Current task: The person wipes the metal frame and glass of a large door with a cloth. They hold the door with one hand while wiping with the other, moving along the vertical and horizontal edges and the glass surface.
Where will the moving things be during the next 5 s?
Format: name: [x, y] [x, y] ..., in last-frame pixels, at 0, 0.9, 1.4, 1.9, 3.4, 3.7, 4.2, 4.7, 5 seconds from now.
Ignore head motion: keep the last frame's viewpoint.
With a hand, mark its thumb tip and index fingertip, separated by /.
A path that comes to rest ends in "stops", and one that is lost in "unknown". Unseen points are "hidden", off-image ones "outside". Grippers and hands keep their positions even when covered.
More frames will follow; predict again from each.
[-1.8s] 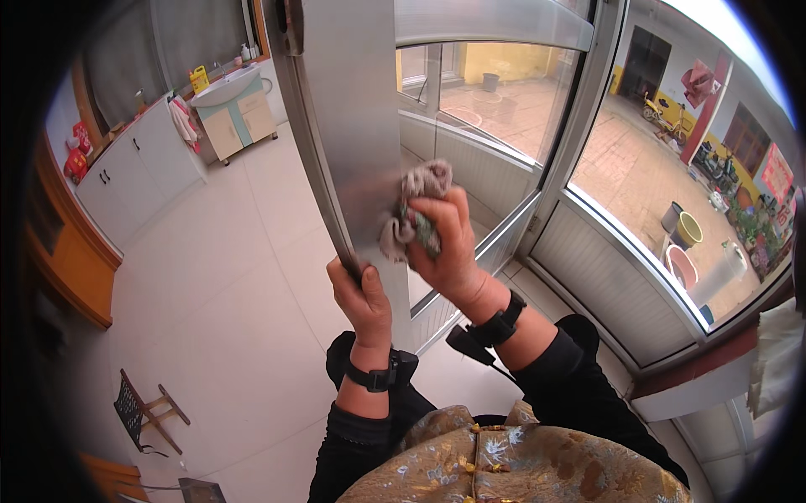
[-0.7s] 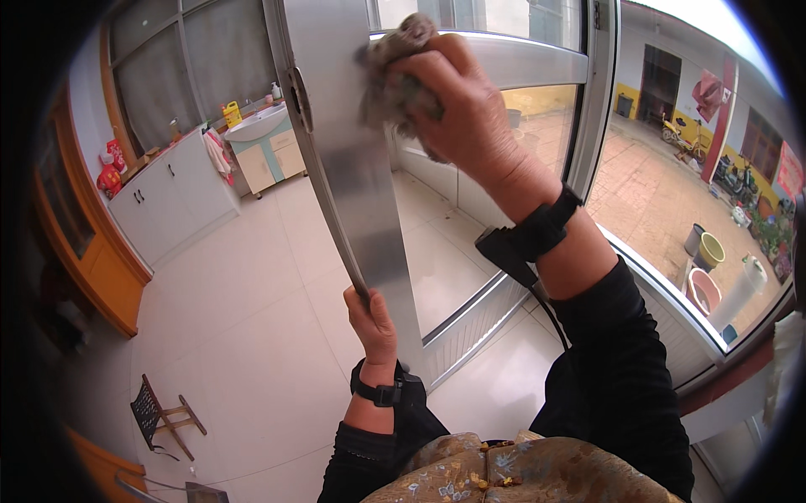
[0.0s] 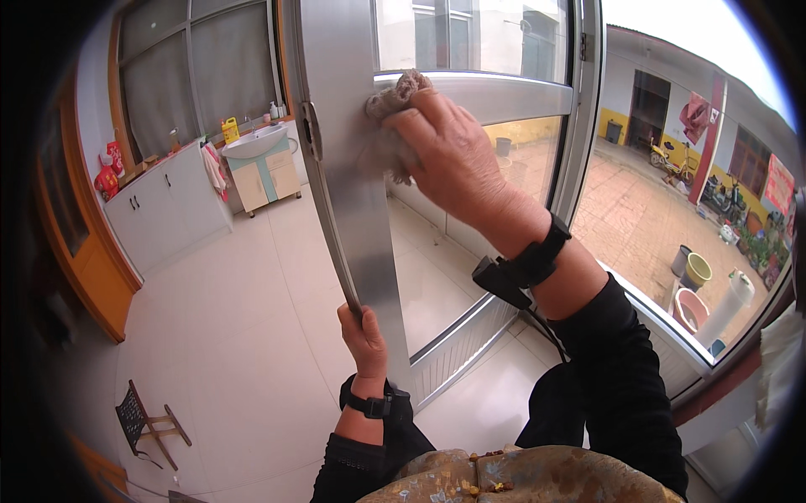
crumpled grey cleaning cloth: [390, 116] [427, 90] [430, 87] [438, 81] [370, 30] [372, 72] [402, 29] [381, 234] [389, 310]
metal-framed glass door: [435, 220] [426, 196] [430, 204] [420, 194] [426, 201] [427, 206] [429, 205] [436, 197] [436, 203]
right hand: [409, 141]/[397, 120] [441, 91]/[437, 70] [446, 86]/[444, 65] [452, 86]/[447, 67] outside [376, 74]/[376, 49] outside [391, 273]/[389, 268] [397, 331]/[391, 325]

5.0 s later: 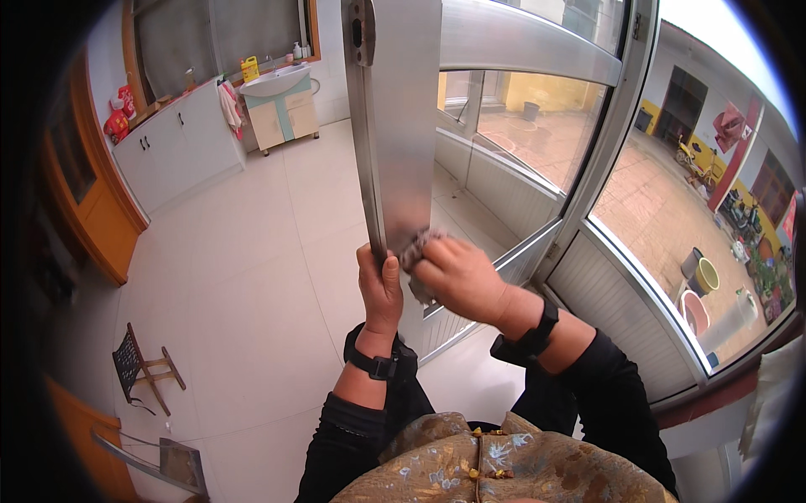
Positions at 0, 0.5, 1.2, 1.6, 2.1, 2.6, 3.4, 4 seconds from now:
crumpled grey cleaning cloth: [417, 253] [420, 263] [424, 275] [391, 230] [421, 316] [401, 194] [427, 311] [404, 264]
metal-framed glass door: [479, 145] [495, 141] [455, 195] [445, 215] [425, 221] [448, 210] [430, 215] [438, 217]
left hand: [390, 254]/[384, 249] [369, 284]/[391, 295] [366, 292]/[388, 293] [380, 299]/[384, 287] [363, 296]/[375, 288] [366, 290]/[377, 279] [363, 296]/[380, 286] [384, 302]/[385, 290]
right hand: [422, 278]/[417, 270] [399, 225]/[383, 209] [432, 279]/[429, 259] [394, 258]/[399, 247] [415, 340]/[411, 335] [391, 224]/[396, 213] [430, 311]/[431, 302] [400, 302]/[407, 299]

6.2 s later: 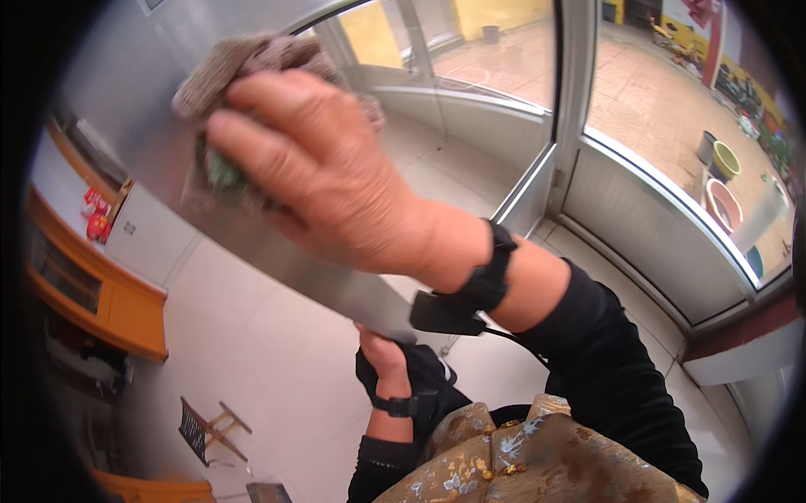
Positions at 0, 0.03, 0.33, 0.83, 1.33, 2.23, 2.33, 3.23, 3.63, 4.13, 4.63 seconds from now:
crumpled grey cleaning cloth: [246, 82] [237, 89] [308, 65] [529, 15] [552, 53] [525, 182] [504, 206] [522, 19] [557, 73] [513, 180] [357, 76]
metal-framed glass door: [409, 145] [411, 139] [442, 100] [401, 134] [406, 160] [387, 145] [392, 137] [386, 140] [397, 152] [394, 140] [444, 94]
left hand: [365, 320]/[375, 309] [365, 319]/[375, 309] [365, 324]/[368, 310] [370, 333]/[366, 322] [365, 339]/[365, 326] [359, 332]/[360, 321] [360, 331]/[364, 317] [371, 331]/[358, 323] [365, 336]/[369, 321] [354, 330]/[358, 314] [358, 321]/[359, 305]
right hand: [280, 175]/[250, 123] [260, 177]/[219, 135] [347, 110]/[315, 87] outside [557, 24]/[559, 17] [519, 181]/[530, 171] [496, 213]/[509, 194] [525, 4]/outside [550, 65]/[560, 65] [505, 179]/[522, 168] [394, 120]/[371, 76]

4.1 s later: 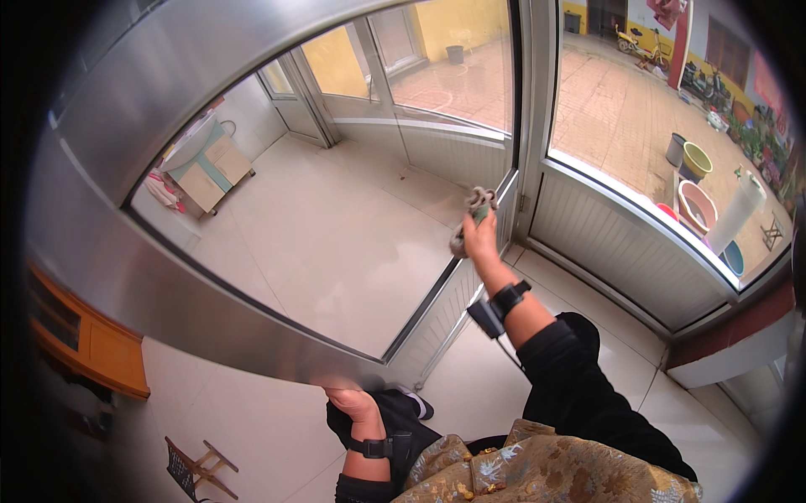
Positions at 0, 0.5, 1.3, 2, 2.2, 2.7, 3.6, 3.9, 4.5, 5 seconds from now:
crumpled grey cleaning cloth: [474, 214] [278, 139] [485, 213] [335, 128] [453, 129] [451, 250] [420, 219] [422, 292] [194, 212] [379, 346]
metal-framed glass door: [346, 182] [395, 130] [340, 181] [324, 210] [341, 181] [338, 175] [334, 195] [342, 190] [440, 160] [347, 202]
left hand: [320, 379]/[323, 361] [323, 371]/[323, 352] [321, 379]/[324, 363] [322, 371]/[325, 352] [319, 376]/[317, 358] [321, 375]/[327, 357] [321, 377]/[321, 358] [321, 372]/[327, 356] [320, 370]/[342, 350] [317, 373]/[339, 354]
right hand: [464, 214]/[483, 200] [324, 182]/[289, 140] [478, 208]/[489, 202] [348, 156]/[340, 101] [441, 136]/[460, 105] [441, 247]/[464, 226] [411, 233]/[434, 192] [414, 304]/[433, 269] [223, 221]/[185, 172] [387, 356]/[372, 343]

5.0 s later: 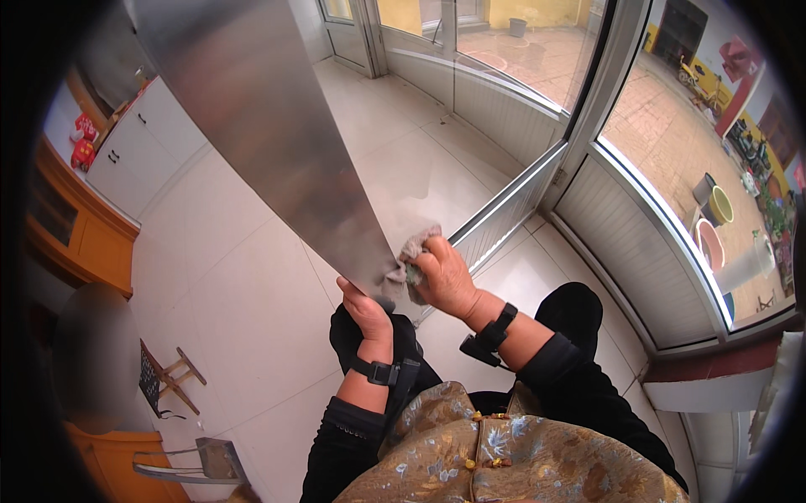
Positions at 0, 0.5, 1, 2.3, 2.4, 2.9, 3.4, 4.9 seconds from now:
crumpled grey cleaning cloth: [411, 262] [427, 160] [426, 171] [385, 281] [395, 288] [350, 207] [400, 290] [380, 247]
metal-framed glass door: [416, 113] [378, 110] [410, 99] [431, 132] [430, 129] [486, 107] [443, 139] [460, 143]
right hand: [414, 276]/[406, 256] [432, 179]/[428, 137] [423, 191]/[433, 154] [402, 290]/[394, 279] [407, 297]/[400, 285] [387, 217]/[357, 198] [413, 292]/[402, 285] [406, 263]/[388, 248]

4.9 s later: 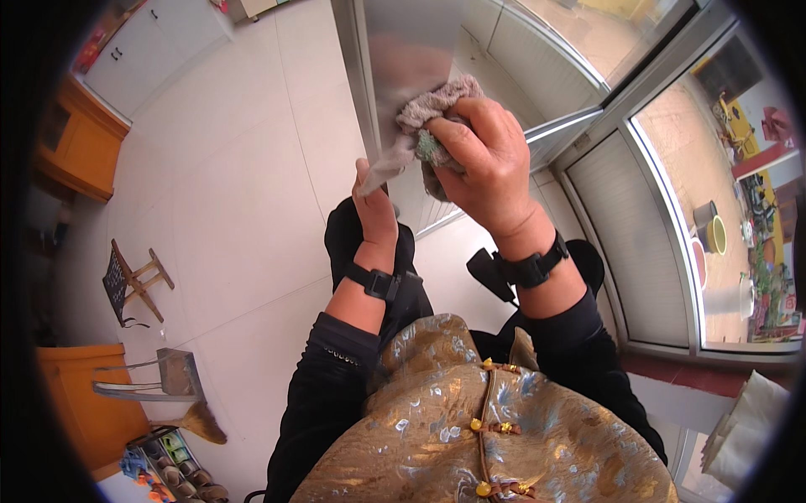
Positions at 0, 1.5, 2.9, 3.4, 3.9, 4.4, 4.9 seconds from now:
crumpled grey cleaning cloth: [426, 131] [438, 146] [424, 99] [378, 162] [427, 37] [413, 141] [406, 191]
metal-framed glass door: [523, 63] [509, 51] [558, 20] [511, 42] [467, 126] [517, 38] [511, 39]
left hand: [356, 160]/[388, 154] [360, 161]/[393, 162] [344, 161]/[389, 166] stops
right hand: [447, 158]/[439, 132] [454, 153]/[447, 131] [460, 115]/[445, 74] [404, 195]/[392, 187] [460, 61]/[435, 18] [430, 153]/[421, 132] [429, 205]/[422, 189]

